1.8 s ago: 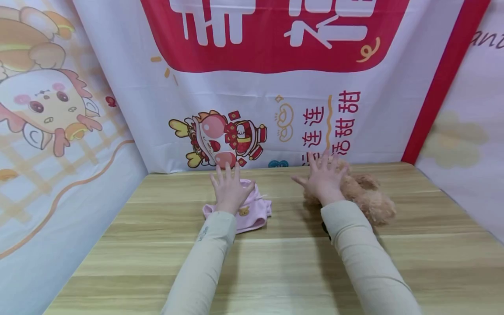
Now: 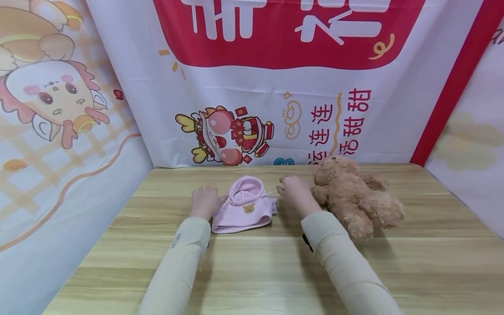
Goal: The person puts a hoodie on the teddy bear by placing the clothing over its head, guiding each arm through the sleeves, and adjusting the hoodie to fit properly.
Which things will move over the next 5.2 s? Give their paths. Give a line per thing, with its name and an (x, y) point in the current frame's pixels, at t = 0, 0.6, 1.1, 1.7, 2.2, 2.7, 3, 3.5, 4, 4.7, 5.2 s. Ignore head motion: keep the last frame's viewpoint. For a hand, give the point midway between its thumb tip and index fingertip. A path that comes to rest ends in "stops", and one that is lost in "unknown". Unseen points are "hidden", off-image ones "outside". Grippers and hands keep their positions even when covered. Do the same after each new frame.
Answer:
pink toy hoodie: (244, 208) (244, 208) (245, 209) (246, 210) (245, 212) (247, 204) (256, 194) (292, 177) (332, 175) (342, 186) (344, 187)
left hand: (219, 194) (222, 206) (221, 207) (223, 206) (224, 205) (225, 194) (233, 185) (263, 173) (294, 170) (307, 182) (309, 183)
right hand: (275, 185) (261, 202) (264, 203) (262, 207) (259, 208) (264, 200) (274, 185) (308, 164) (350, 160) (361, 179) unknown

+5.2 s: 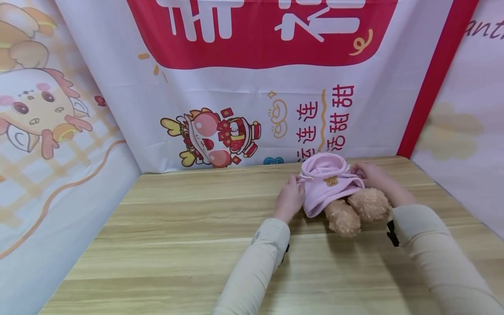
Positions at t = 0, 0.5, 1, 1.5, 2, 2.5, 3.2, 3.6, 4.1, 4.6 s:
pink toy hoodie: (328, 183) (326, 183) (314, 183) (298, 183) (281, 184) (270, 185) (273, 186) (277, 184) (280, 181) (282, 177)
brown teddy bear: (349, 205) (345, 205) (330, 207) (310, 209) (288, 211) (275, 213) (281, 213) (286, 208) stops
left hand: (297, 181) (297, 186) (287, 185) (275, 184) (258, 186) (247, 185) (248, 179) (261, 187) (263, 193) (262, 184)

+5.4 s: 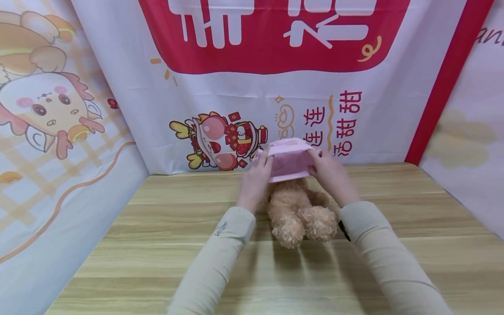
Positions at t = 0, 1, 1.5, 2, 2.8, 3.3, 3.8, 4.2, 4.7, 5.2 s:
pink toy hoodie: (288, 160) (282, 183) (285, 159) (283, 166) (281, 172) (276, 166) (278, 169) (280, 163) (280, 171) (279, 175)
brown teddy bear: (293, 206) (285, 221) (290, 216) (290, 216) (284, 222) (278, 222) stops
left hand: (263, 163) (264, 186) (264, 168) (266, 175) (264, 177) (261, 173) (258, 175) (261, 172) (263, 177) (263, 184)
right hand: (302, 159) (294, 182) (299, 162) (300, 170) (294, 172) (295, 174) (296, 177) (297, 177) (299, 183) (298, 194)

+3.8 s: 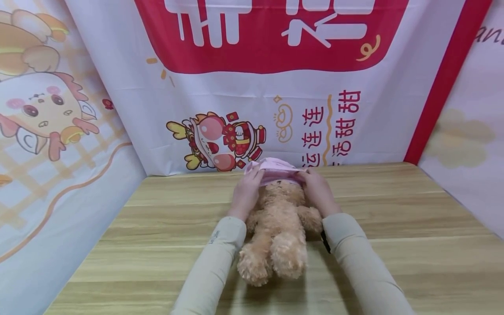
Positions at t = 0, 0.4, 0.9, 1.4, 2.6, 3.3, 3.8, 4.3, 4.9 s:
pink toy hoodie: (276, 170) (279, 163) (279, 172) (278, 176) (280, 178) (277, 176) (279, 179) stops
left hand: (257, 176) (259, 173) (261, 178) (261, 185) (269, 189) (266, 192) (263, 197) stops
right hand: (295, 178) (296, 177) (298, 184) (297, 195) (291, 193) (291, 189) (297, 195) (296, 200) (292, 202)

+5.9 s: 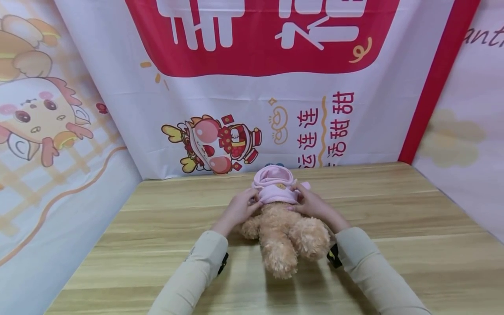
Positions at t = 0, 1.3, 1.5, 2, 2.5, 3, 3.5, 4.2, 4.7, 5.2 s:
left hand: (258, 203) (262, 195) (260, 197) (259, 204) (257, 195) (260, 201) (259, 202) (256, 205) (257, 184) (264, 185)
right hand: (285, 200) (284, 200) (285, 203) (287, 207) (284, 186) (267, 187) (272, 188) (275, 183) (285, 197) (283, 198)

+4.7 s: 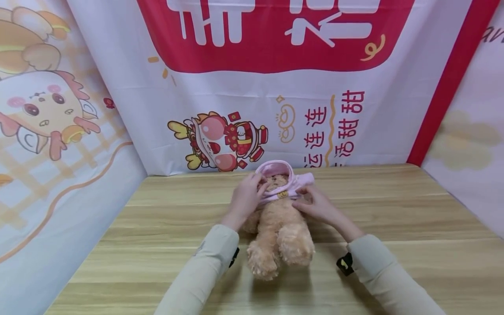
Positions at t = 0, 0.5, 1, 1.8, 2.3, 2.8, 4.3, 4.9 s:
pink toy hoodie: (282, 187) (283, 188) (283, 189) (284, 188) (282, 188) (280, 182) (270, 167) (262, 167)
left hand: (263, 183) (270, 184) (270, 183) (270, 195) (275, 202) (274, 200) (280, 186) (271, 187)
right hand: (291, 197) (289, 197) (290, 201) (299, 208) (299, 205) (299, 196) (289, 193) (287, 203)

